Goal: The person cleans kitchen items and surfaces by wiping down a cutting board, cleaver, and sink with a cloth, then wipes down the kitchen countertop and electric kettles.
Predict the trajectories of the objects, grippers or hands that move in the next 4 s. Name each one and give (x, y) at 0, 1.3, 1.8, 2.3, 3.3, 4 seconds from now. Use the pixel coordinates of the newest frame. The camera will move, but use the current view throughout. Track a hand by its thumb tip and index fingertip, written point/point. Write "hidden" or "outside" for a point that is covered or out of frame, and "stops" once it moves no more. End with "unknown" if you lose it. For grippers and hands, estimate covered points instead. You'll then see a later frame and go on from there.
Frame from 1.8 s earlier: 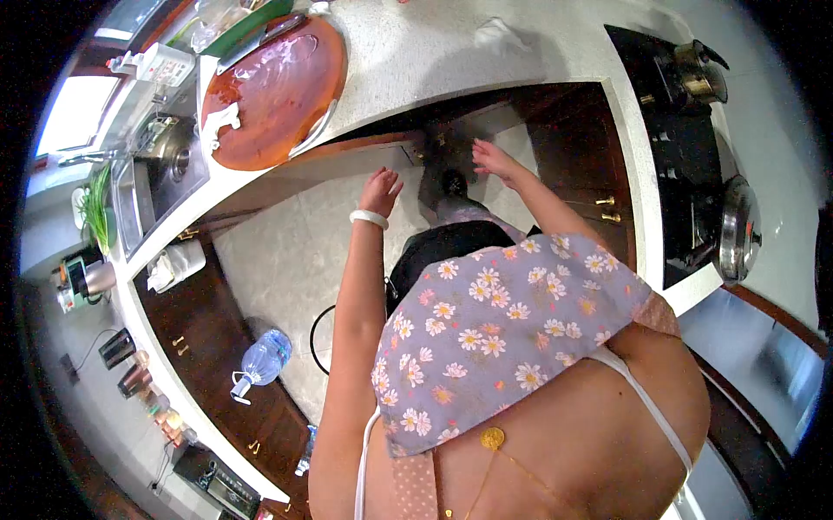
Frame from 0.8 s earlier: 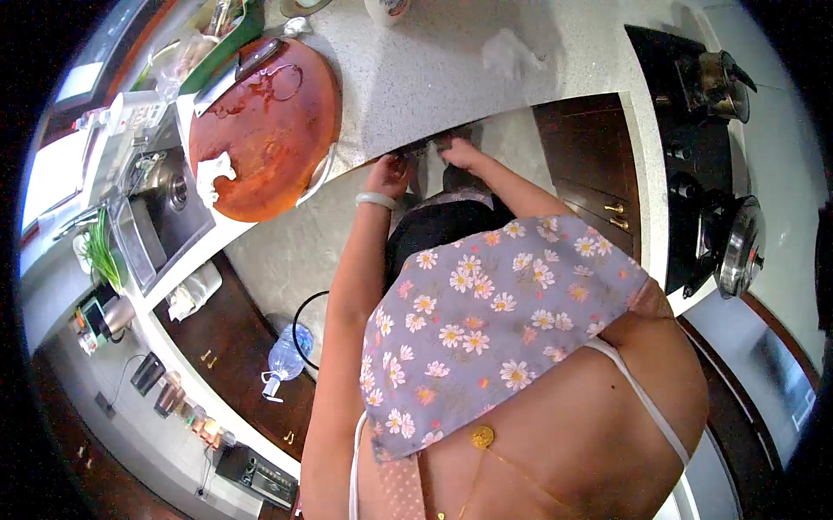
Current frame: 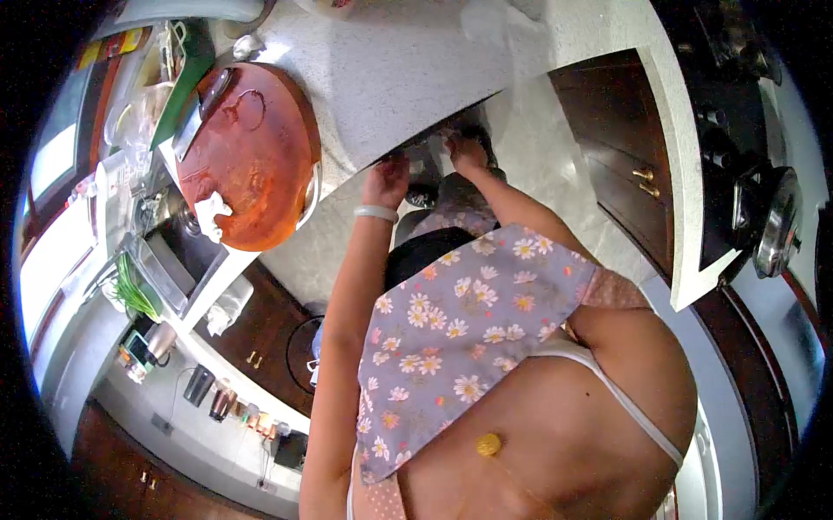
white wiping cloth: (501, 26) (501, 26) (473, 28) (390, 34) (196, 164) (207, 168)
crumpled white tissue: (211, 214) (211, 214) (211, 214) (211, 214) (217, 231) (219, 262)
left hand: (387, 156)/(389, 146) (684, 424)/(705, 385) outside/(724, 497) (264, 284)/(260, 275) (225, 241)/(219, 239) (229, 264)/(221, 263)
right hand: (447, 142)/(452, 141) (520, 153)/(520, 144) (488, 43)/(481, 32) (421, 28)/(406, 15) (222, 160)/(211, 149) (238, 161)/(224, 154)

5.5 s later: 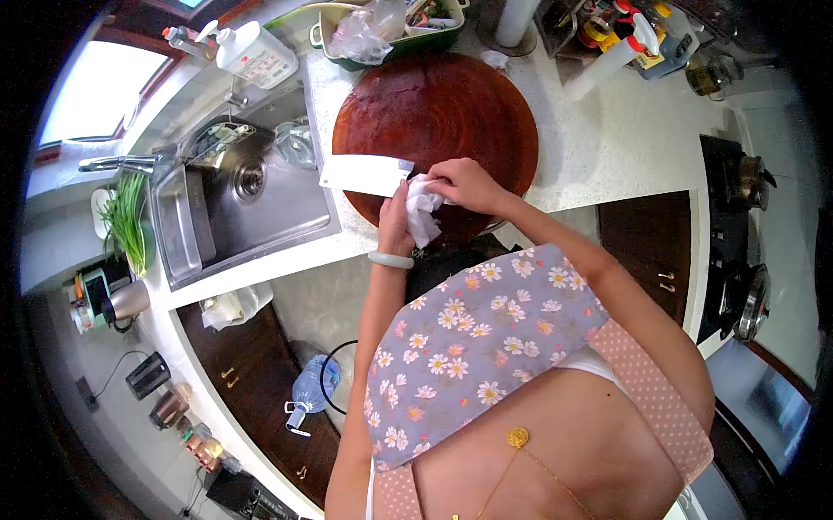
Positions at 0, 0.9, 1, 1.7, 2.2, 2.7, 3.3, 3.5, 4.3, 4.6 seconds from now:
cleaver with dark handle: (375, 175) (301, 263) (301, 263) (308, 241) (304, 262) (252, 287) (223, 287) (216, 277) (207, 281) (196, 296)
white wiping cloth: (427, 190) (363, 111) (417, 77) (435, 205) (510, 133) (350, 188) (339, 83) (318, 59) (333, 140) (337, 199)
crumpled white tissue: (420, 224) (340, 283) (337, 284) (345, 269) (345, 288) (266, 327) (231, 308) (226, 292) (206, 312) (196, 332)
left hand: (404, 181)/(419, 182) (315, 265)/(322, 260) (315, 266)/(321, 260) (319, 248)/(329, 240) (320, 266)/(328, 259) (259, 297)/(265, 291) (232, 293)/(237, 289) (228, 283)/(233, 278) (212, 292)/(216, 286) (198, 309)/(206, 305)
right hand: (431, 187)/(431, 180) (379, 115)/(366, 107) (438, 90)/(425, 73) (455, 214)/(429, 207) (516, 148)/(511, 125) (358, 202)/(350, 189) (333, 101)/(345, 78) (313, 74)/(320, 52) (316, 163)/(330, 136) (324, 221)/(333, 196)

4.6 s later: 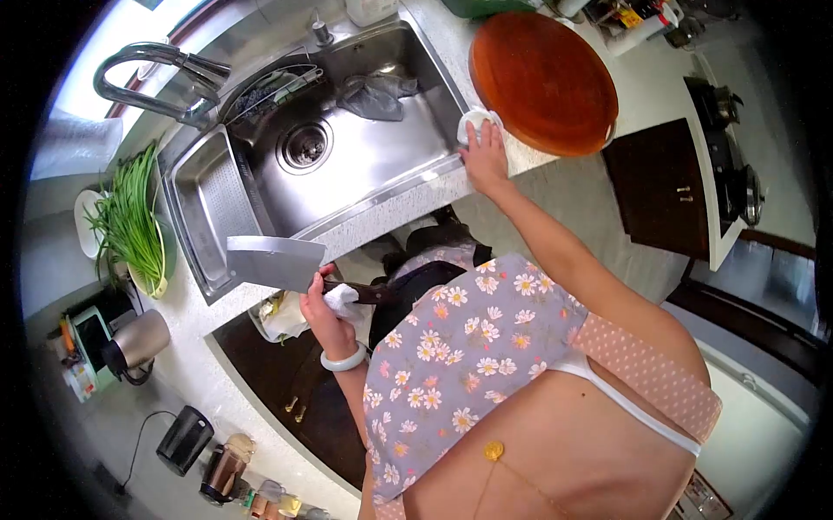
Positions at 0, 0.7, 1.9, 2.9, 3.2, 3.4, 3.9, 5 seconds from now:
cleaver with dark handle: (293, 268) (293, 259) (265, 352) (327, 402) (302, 381) (289, 371) (241, 391) (231, 358)
white wiping cloth: (478, 125) (370, 208) (440, 159) (254, 258) (367, 211) (348, 223) (201, 318) (268, 268)
crumpled white tissue: (342, 299) (338, 300) (311, 359) (363, 386) (346, 366) (335, 364) (280, 397) (272, 365)
left hand: (313, 277)/(323, 270) (314, 271)/(321, 264) (281, 351)/(284, 342) (338, 395)/(337, 388) (318, 372)/(319, 366) (307, 365)/(307, 360) (259, 389)/(259, 384) (246, 356)/(248, 350)
right hand: (460, 150)/(471, 123) (375, 226)/(367, 208) (448, 178)/(438, 170) (275, 264)/(268, 269) (393, 205)/(373, 209) (371, 218)/(351, 220) (207, 312)/(206, 312) (269, 252)/(265, 255)

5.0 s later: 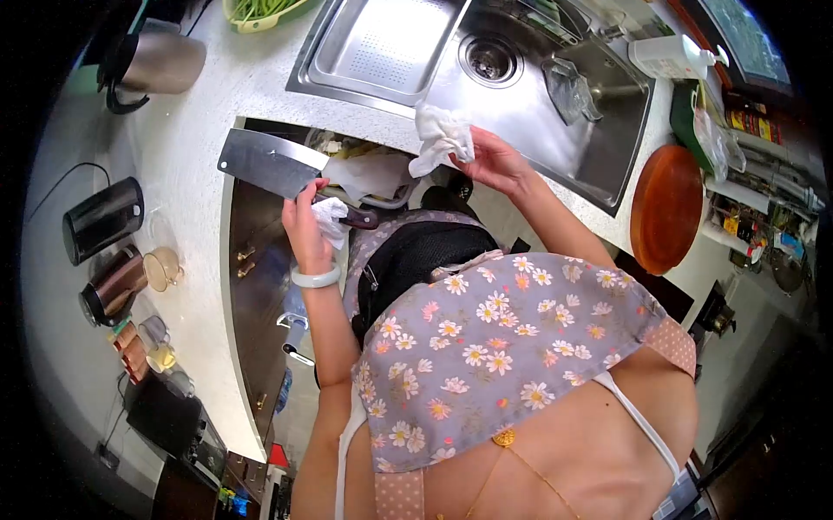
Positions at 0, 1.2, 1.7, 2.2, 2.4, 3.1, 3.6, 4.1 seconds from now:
cleaver with dark handle: (285, 172) (234, 204) (226, 209) (245, 184) (248, 178) (266, 155) (279, 154) (280, 160)
white wiping cloth: (440, 138) (291, 76) outside (293, 63) (323, 4) outside hidden hidden
crumpled white tissue: (331, 218) (272, 236) (263, 246) (282, 230) (285, 227) (304, 192) (323, 188) (322, 194)
left hand: (310, 185)/(315, 180) (254, 214)/(257, 211) (246, 220)/(251, 215) (266, 202)/(270, 196) (271, 197)/(274, 190) (285, 169)/(290, 168) (301, 166)/(306, 166) (300, 172)/(306, 172)
right hand: (465, 131)/(445, 126) (301, 66)/(296, 66) outside (306, 60)/(304, 58) (336, 5)/(337, 4) outside outside outside

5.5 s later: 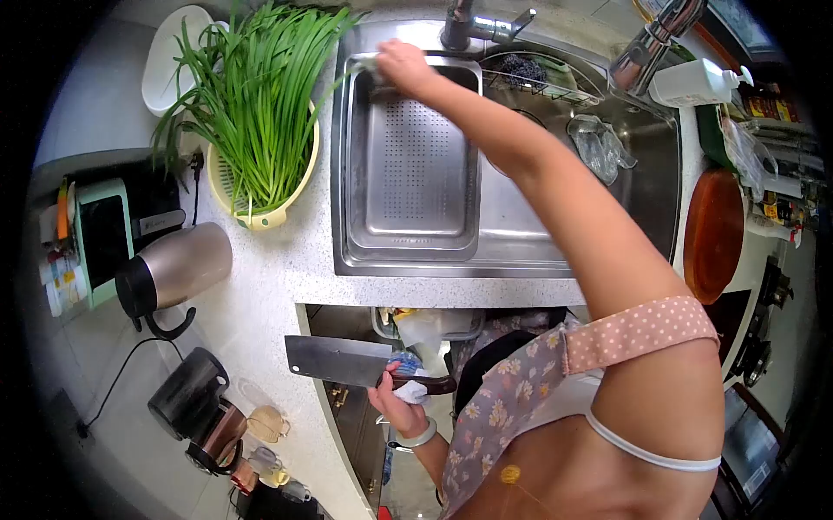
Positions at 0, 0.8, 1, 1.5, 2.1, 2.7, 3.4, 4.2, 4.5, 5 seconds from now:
cleaver with dark handle: (354, 365) (371, 372) (377, 376) (375, 389) (379, 386) (368, 370) (375, 298) (382, 307) (378, 315) (367, 321)
white wiping cloth: (368, 64) (357, 85) (352, 131) (352, 255) (545, 271) (487, 272) (399, 183) (392, 212) (377, 121) (378, 115)
crumpled white tissue: (411, 391) (429, 402) (433, 405) (430, 416) (429, 415) (413, 400) (426, 345) (435, 352) (430, 355) (419, 359)
left hand: (383, 374)/(380, 365) (405, 384)/(397, 373) (410, 390)/(405, 380) (402, 401)/(401, 392) (405, 398)/(409, 390) (389, 380)/(395, 374) (403, 320)/(404, 312) (410, 326)/(410, 318) (405, 333)/(404, 325) (391, 338)/(390, 329)
right hand: (378, 68)/(380, 66) (359, 94)/(359, 93) (356, 150)/(355, 149) (371, 259)/(370, 254) (546, 284)/(549, 279) (503, 276)/(499, 274) (408, 191)/(405, 186) (400, 208)/(396, 209) (371, 139)/(376, 135) (375, 91)/(377, 88)

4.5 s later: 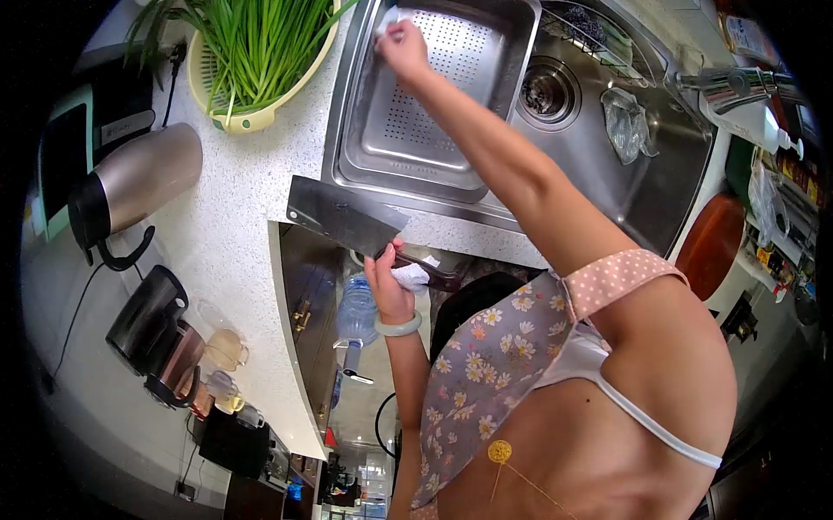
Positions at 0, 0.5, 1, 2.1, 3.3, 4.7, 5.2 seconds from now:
cleaver with dark handle: (358, 225) (344, 231) (335, 246) (371, 232) (343, 253) (359, 199) (358, 196)
white wiping cloth: (389, 22) (389, 18) (355, 147) hidden (461, 221) (421, 175) hidden
crumpled white tissue: (410, 276) (397, 278) (394, 290) (434, 275) (393, 296) (408, 245) (407, 242)
left hand: (386, 248)/(385, 239) (369, 252)/(368, 242) (365, 266)/(372, 258) (414, 260)/(416, 241) (365, 271)/(369, 267) (377, 216)/(389, 214) (375, 213)/(390, 213)
right hand: (378, 39)/(384, 36) outside (359, 158)/(365, 151) (435, 201)/(423, 198) (489, 207)/(471, 197) (434, 176)/(426, 172) (470, 56)/(474, 48)

